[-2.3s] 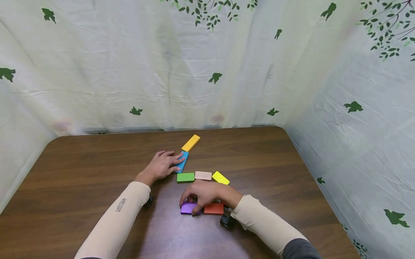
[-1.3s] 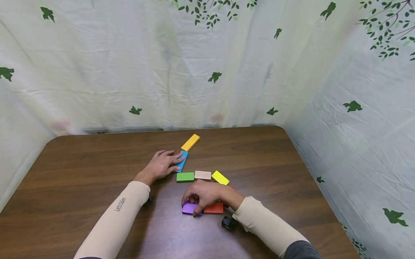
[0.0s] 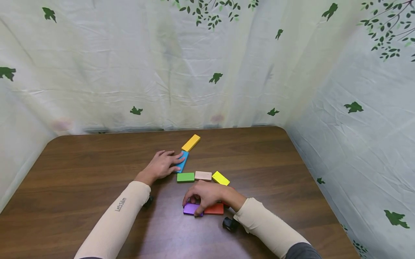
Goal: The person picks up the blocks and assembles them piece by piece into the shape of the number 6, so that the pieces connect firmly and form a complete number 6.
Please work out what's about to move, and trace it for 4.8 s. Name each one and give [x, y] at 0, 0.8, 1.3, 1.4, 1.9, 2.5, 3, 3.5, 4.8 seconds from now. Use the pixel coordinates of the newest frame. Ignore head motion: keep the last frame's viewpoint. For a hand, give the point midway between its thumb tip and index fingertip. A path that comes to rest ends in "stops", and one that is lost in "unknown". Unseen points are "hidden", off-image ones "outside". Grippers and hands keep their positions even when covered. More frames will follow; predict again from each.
right hand: [183, 211] [183, 211] [194, 205] [197, 205] [205, 208] stops

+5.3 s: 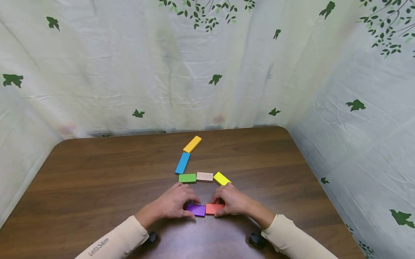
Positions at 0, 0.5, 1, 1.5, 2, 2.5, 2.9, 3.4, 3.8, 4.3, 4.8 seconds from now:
purple block: [196, 210] [195, 210] [196, 211] [192, 209] [182, 203] [173, 197] [168, 190] [168, 186] stops
left hand: [192, 212] [193, 213] [193, 212] [188, 209] [179, 205] [171, 197] [166, 190] [166, 184] stops

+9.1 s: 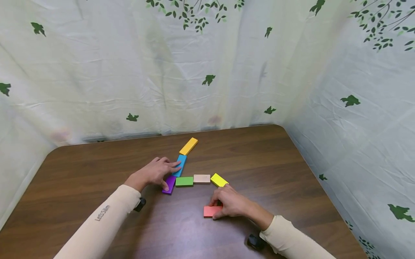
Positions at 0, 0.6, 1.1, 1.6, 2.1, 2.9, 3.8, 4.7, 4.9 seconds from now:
coral orange block: [213, 212] [213, 211] [211, 211] [200, 208] [190, 207] [176, 205] [170, 203] [166, 202] [167, 202]
right hand: [205, 213] [205, 213] [203, 212] [192, 210] [182, 208] [168, 206] [162, 207] stops

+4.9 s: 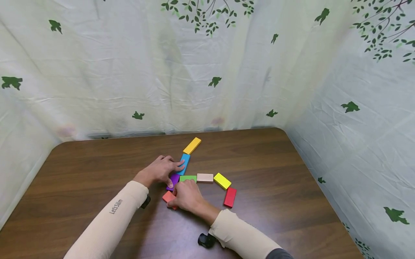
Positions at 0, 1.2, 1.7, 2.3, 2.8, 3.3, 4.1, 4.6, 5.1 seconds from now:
red block: [230, 197] [230, 197] [230, 197] [230, 197] [230, 198] [229, 198] [223, 201] [217, 202] [209, 203]
right hand: [166, 202] [173, 197] [194, 194] [215, 197] [221, 199] [222, 200] [216, 203] [209, 204] [202, 205]

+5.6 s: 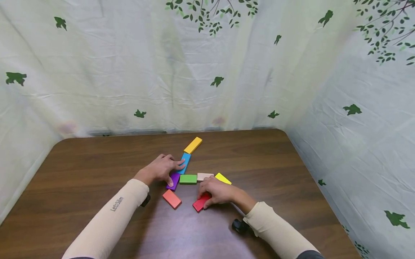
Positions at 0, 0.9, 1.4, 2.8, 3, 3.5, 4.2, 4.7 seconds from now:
red block: [202, 202] [191, 204] [188, 205] stops
right hand: [194, 204] [182, 207] [180, 207] stops

